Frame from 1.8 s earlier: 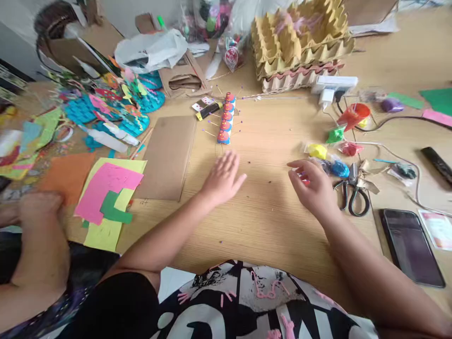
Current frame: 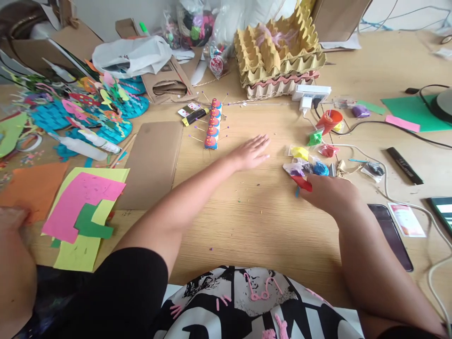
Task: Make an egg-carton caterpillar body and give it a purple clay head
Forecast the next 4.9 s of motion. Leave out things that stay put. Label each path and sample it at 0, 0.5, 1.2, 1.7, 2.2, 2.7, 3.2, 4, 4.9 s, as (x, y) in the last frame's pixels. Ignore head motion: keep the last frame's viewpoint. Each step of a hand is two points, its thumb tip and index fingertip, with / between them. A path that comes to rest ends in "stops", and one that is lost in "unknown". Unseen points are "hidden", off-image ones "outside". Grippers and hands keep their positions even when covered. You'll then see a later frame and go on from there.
red utility knife: (302, 183) (315, 170) (352, 165) (298, 165) (337, 152) (352, 168) (311, 183) (296, 180) (408, 176)
blue sculpting tool: (297, 190) (297, 190) (297, 190) (297, 190) (297, 190) (297, 190) (297, 190) hidden (360, 195)
left hand: (267, 157)/(269, 140) (272, 177)/(284, 164) (257, 204)/(247, 178) (264, 202)/(259, 175) (287, 201)/(279, 175) (291, 199)/(283, 173) (263, 194)/(269, 165) (250, 236)/(262, 198) (261, 225)/(266, 194)
right hand: (304, 190)/(309, 191) (312, 179)/(317, 184) (339, 173)/(351, 177) (298, 167)/(300, 165) (328, 163)/(337, 171) (323, 175)/(335, 181) (307, 189)/(319, 192) (307, 189)/(308, 186) (353, 187)/(371, 184)

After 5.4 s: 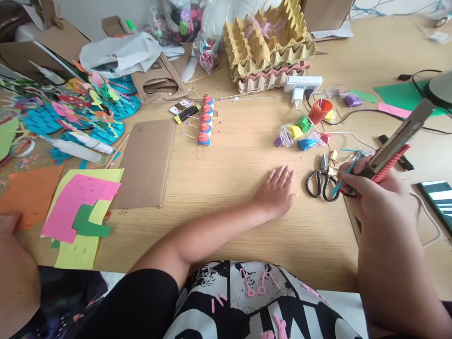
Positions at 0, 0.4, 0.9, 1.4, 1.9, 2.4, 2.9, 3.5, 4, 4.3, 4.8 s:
red utility knife: (388, 158) (328, 178) (320, 181) (398, 175) (373, 173) (321, 171) (274, 173) (266, 175) (266, 182) stops
black scissors: (323, 180) (323, 180) (312, 184) (366, 181) (347, 178) (308, 177) (273, 176) (275, 169) stops
blue sculpting tool: (345, 176) hidden hidden hidden hidden hidden hidden hidden (327, 110) (328, 107) (328, 103)
left hand: (295, 193)/(290, 171) (275, 206)/(273, 178) (290, 204)/(280, 179) (305, 181)/(295, 159) (287, 214)/(282, 187) (307, 213)/(308, 190) (261, 188)/(265, 181) (268, 178)/(268, 184) (260, 181)/(267, 175) stops
right hand: (339, 176)/(359, 172) (325, 189)/(333, 190) (316, 189)/(328, 192) (364, 192)/(376, 195) (347, 194)/(356, 195) (312, 186)/(320, 188) (279, 181)/(284, 184) (275, 184)/(271, 183) (337, 107)/(336, 106) unknown

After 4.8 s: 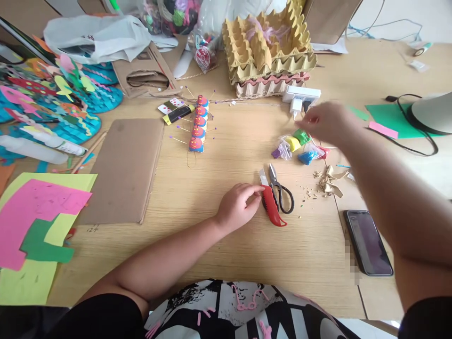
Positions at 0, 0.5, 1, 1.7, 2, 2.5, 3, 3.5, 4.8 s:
small bag of purple clay: (278, 153) (261, 160) (250, 176) (249, 193) (246, 194) (246, 196) (248, 197) (267, 171) hidden
left hand: (257, 195)/(265, 189) (256, 185)/(253, 174) (250, 178)/(247, 186) (253, 181)/(249, 185) (249, 180)/(244, 188) (250, 181)/(249, 186) (251, 180)/(250, 187) (243, 174)/(243, 165) (248, 178)/(247, 171)
right hand: (304, 113)/(316, 132) (263, 164)/(275, 169) (265, 176)/(271, 178) (253, 186)/(258, 186) (252, 186)/(257, 188) (251, 188)/(257, 191) (250, 188)/(256, 192) (277, 163)/(275, 167) (319, 148)/(324, 149)

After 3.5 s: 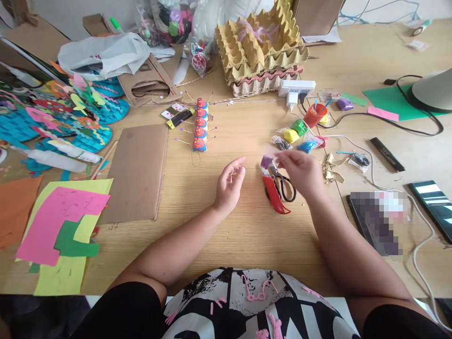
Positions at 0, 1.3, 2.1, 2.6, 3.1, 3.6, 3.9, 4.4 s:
small bag of purple clay: (267, 162) hidden (296, 155) (296, 155) (296, 155) (296, 146) (263, 173) (252, 186)
bag of blue clay: (306, 147) (308, 150) (260, 185) (256, 186) (255, 184) (254, 182) (246, 188) (247, 195)
left hand: (245, 167)/(245, 159) (250, 171)/(249, 165) (254, 174)/(253, 177) (251, 172)/(253, 177) (251, 172)/(249, 177) (248, 170)/(247, 174) (247, 168)/(250, 167) (253, 175)/(253, 182)
right hand: (276, 154)/(274, 159) (317, 138)/(321, 139) (255, 174)/(265, 177) (256, 173)/(262, 178) (299, 144)/(304, 146) (310, 144)/(311, 146) (277, 162)/(277, 164) (258, 179)/(264, 185)

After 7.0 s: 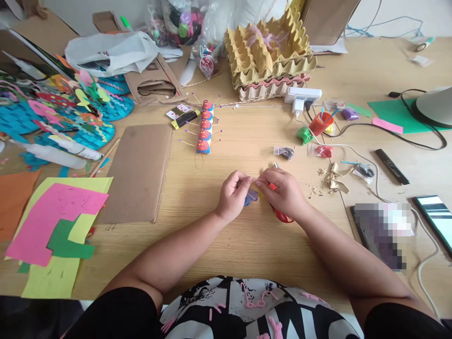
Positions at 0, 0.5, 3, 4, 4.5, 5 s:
bag of red clay: (324, 152) (324, 152) (315, 154) stops
right hand: (256, 180)/(261, 188) (252, 181)/(261, 189) (311, 151)/(310, 154) (307, 151)/(308, 153) (311, 143)/(309, 142) (322, 129)/(330, 128)

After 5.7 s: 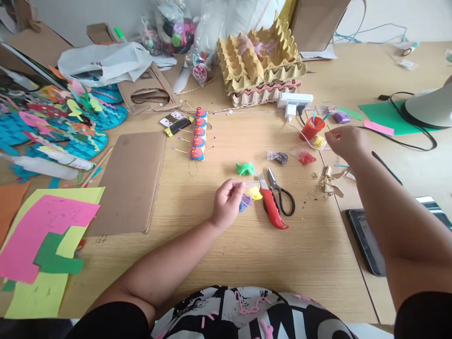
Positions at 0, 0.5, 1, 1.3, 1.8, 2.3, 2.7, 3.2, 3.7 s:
small bag of purple clay: (246, 201) (245, 198) (244, 198) (245, 200) (248, 211) (242, 201) hidden hidden hidden
bag of blue clay: (241, 207) (240, 205) (240, 205) (239, 207) (244, 215) (243, 208) (242, 203) (297, 158) (299, 157)
bag of yellow clay: (254, 193) (252, 190) (253, 191) (252, 192) (258, 208) (254, 207) hidden hidden hidden
large bag of purple clay: (341, 118) (332, 117) (346, 121) (294, 155) (263, 189) (249, 193) (255, 187) (326, 147) (327, 147)
left hand: (244, 183)/(243, 190) (243, 180)/(244, 191) (243, 180)/(243, 190) (243, 181)/(241, 190) (252, 190)/(248, 201) (235, 178)/(238, 188) (234, 181)/(244, 180) (245, 185)/(242, 173) (246, 165)/(251, 155)
right hand: (326, 134)/(326, 136) (327, 116)/(335, 118) (342, 125)/(339, 117) (289, 157)/(288, 153) (254, 192)/(258, 194) (236, 213)/(240, 176) (244, 196)/(247, 182) (307, 153)/(319, 142) (309, 152)/(322, 140)

